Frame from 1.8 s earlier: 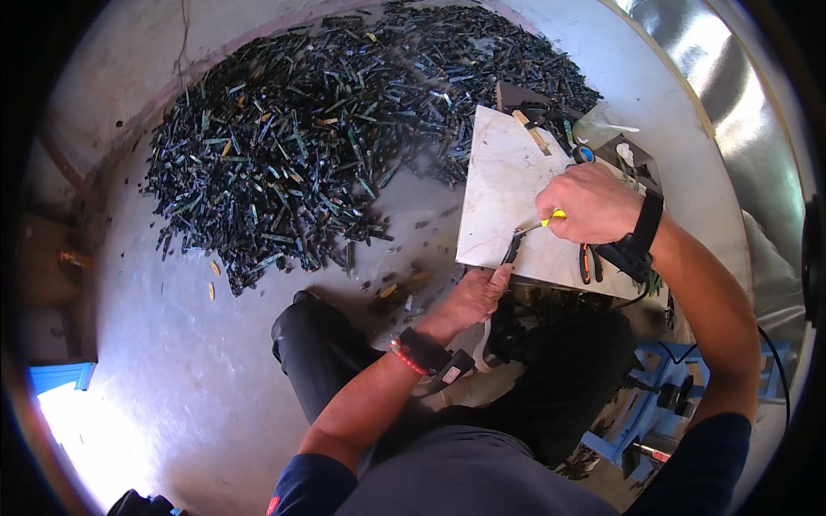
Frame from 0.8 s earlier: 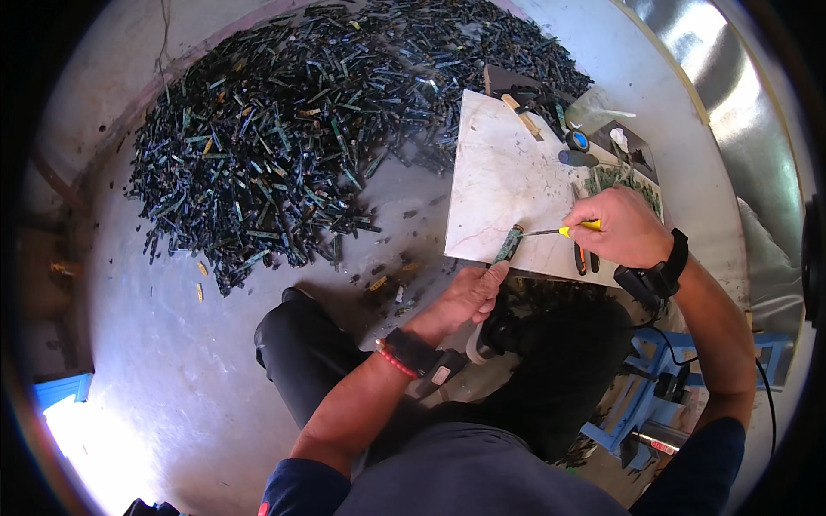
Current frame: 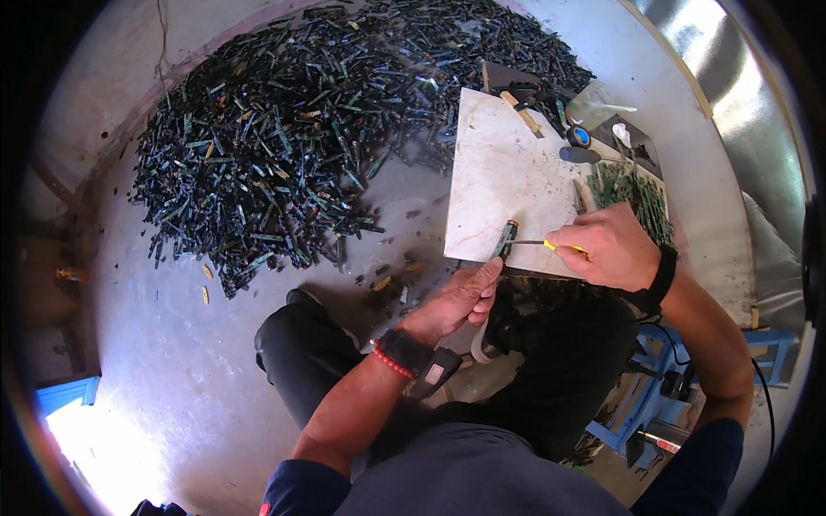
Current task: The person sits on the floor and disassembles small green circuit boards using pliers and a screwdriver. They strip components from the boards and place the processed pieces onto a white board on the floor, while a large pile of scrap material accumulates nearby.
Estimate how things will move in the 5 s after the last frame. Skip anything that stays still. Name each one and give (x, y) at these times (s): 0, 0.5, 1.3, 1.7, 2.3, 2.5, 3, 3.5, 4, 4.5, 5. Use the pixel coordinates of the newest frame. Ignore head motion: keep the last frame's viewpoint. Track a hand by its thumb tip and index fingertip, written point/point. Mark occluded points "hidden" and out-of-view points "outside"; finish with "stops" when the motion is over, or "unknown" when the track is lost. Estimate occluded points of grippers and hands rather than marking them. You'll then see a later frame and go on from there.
yellow-handled screwdriver: (549, 244) (569, 216) (559, 225) (562, 229) (561, 225) (562, 224) (552, 217) (565, 225) (571, 235) (569, 239) (574, 251)
green circuit board strip: (505, 241) (509, 241) (508, 240) (511, 239) (511, 238) (511, 238) (510, 241) (517, 252) stops
left hand: (498, 256)/(479, 291) (494, 252)/(477, 286) (497, 251)/(477, 285) (498, 251)/(476, 285) (497, 250)/(477, 284) (499, 249)/(477, 283) (500, 251)/(480, 286) (511, 263)/(488, 305) (513, 263)/(493, 300) (511, 263)/(490, 304) (506, 261)/(492, 289)
right hand: (570, 245)/(567, 244) (584, 222)/(579, 217) (576, 224)/(572, 222) (581, 226)/(577, 225) (578, 222)/(575, 219) (579, 221)/(575, 219) (571, 214)/(568, 213) (583, 225)/(580, 220) (586, 235)/(583, 229) (586, 240)/(583, 235) (587, 251)/(582, 250)

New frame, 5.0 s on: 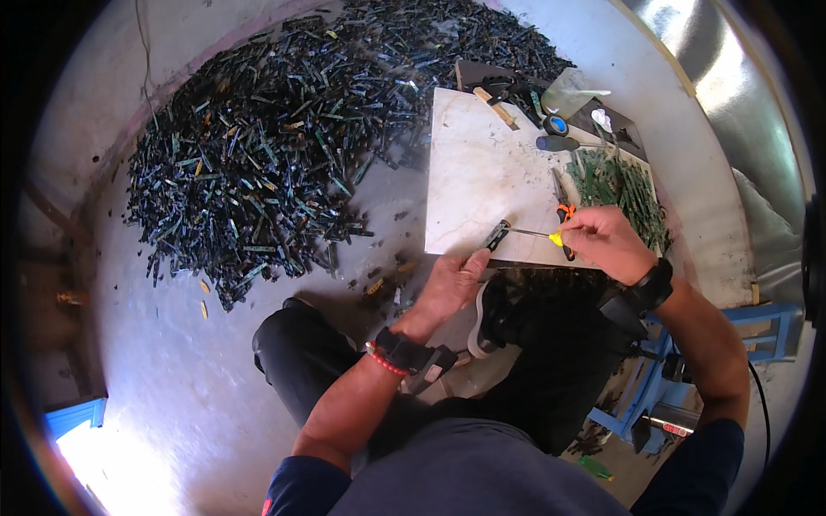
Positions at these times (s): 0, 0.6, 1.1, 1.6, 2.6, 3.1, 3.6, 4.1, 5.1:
yellow-handled screwdriver: (554, 237) (543, 231) (540, 210) (543, 208) (530, 215) (540, 214) (543, 223) (549, 237) (528, 258)
left hand: (487, 253)/(476, 282) (479, 247)/(463, 281) (474, 242)/(461, 274) (468, 238)/(461, 273) (482, 241)/(474, 274) (486, 240)/(486, 272) (492, 252)/(477, 285) (490, 253)/(479, 279) (480, 248)/(468, 274)
right hand: (566, 237)/(562, 236) (559, 238)/(554, 231) (553, 207)/(551, 209) (557, 214)/(552, 211) (550, 214)/(550, 214) (553, 210)/(552, 207) (557, 224)/(556, 222) (558, 243)/(554, 238) (536, 270)/(536, 255)

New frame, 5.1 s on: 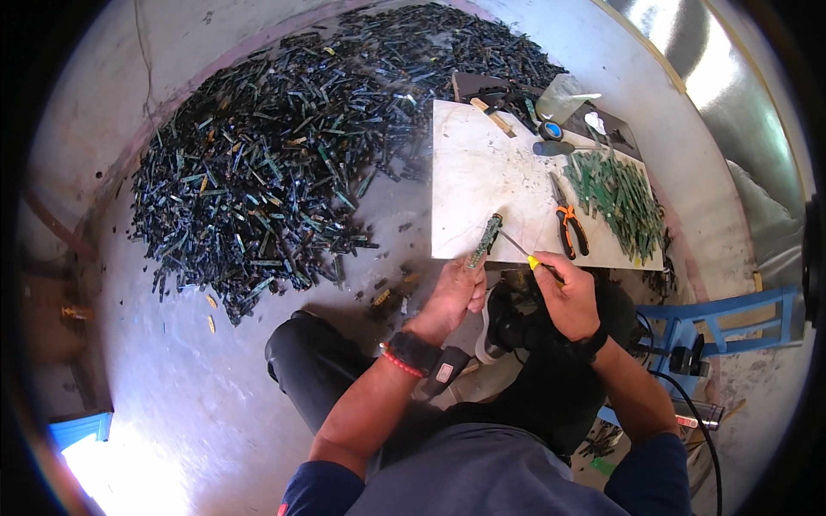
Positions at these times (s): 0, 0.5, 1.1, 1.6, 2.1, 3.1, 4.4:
yellow-handled screwdriver: (530, 259) (513, 267) (511, 257) (514, 259) (513, 250) (500, 218) (510, 235)
green circuit board strip: (485, 241) (492, 240) (489, 234) (488, 233) (497, 245) (487, 235) (503, 194)
left hand: (484, 252)/(473, 278) (485, 245)/(484, 280) (486, 244)/(490, 271) (485, 244)/(484, 273) (491, 249)/(484, 279) (475, 250)/(471, 276) (485, 250)/(478, 282)
right hand: (539, 270)/(538, 256) (524, 274)/(514, 261) (515, 268)/(514, 253) (524, 265)/(517, 252) (527, 275)/(526, 253) (505, 242)/(508, 214) (501, 205)/(508, 216)

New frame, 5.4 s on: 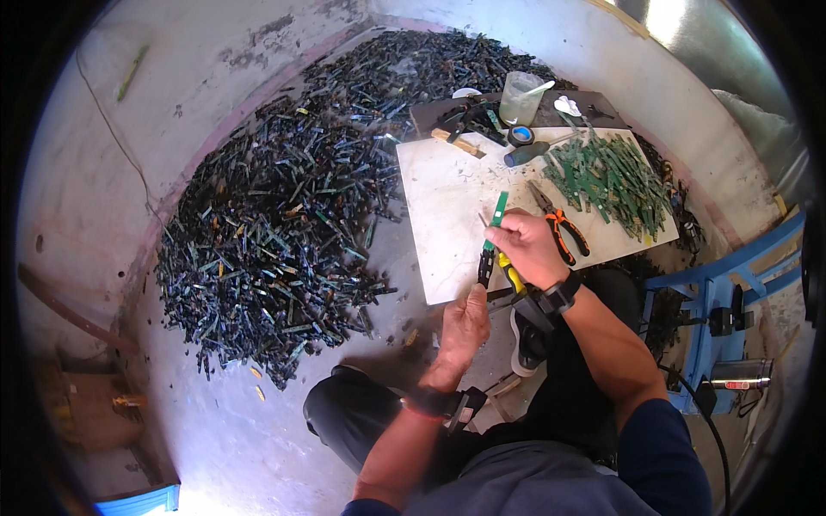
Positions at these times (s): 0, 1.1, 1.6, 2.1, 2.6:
green circuit board strip: (496, 223) (559, 310) (582, 305) (596, 334) (602, 320)
black plastic board casing: (485, 268) (518, 361) (562, 352) (564, 356) (567, 364)
left hand: (479, 284)/(480, 313) (506, 384)/(499, 418) (552, 370)/(532, 406) (555, 369)/(536, 404) (555, 380)/(536, 411)
right hand: (490, 235)/(496, 236) (551, 318)/(537, 322) (586, 301)/(571, 310) (589, 344)/(587, 340) (592, 331)/(582, 332)

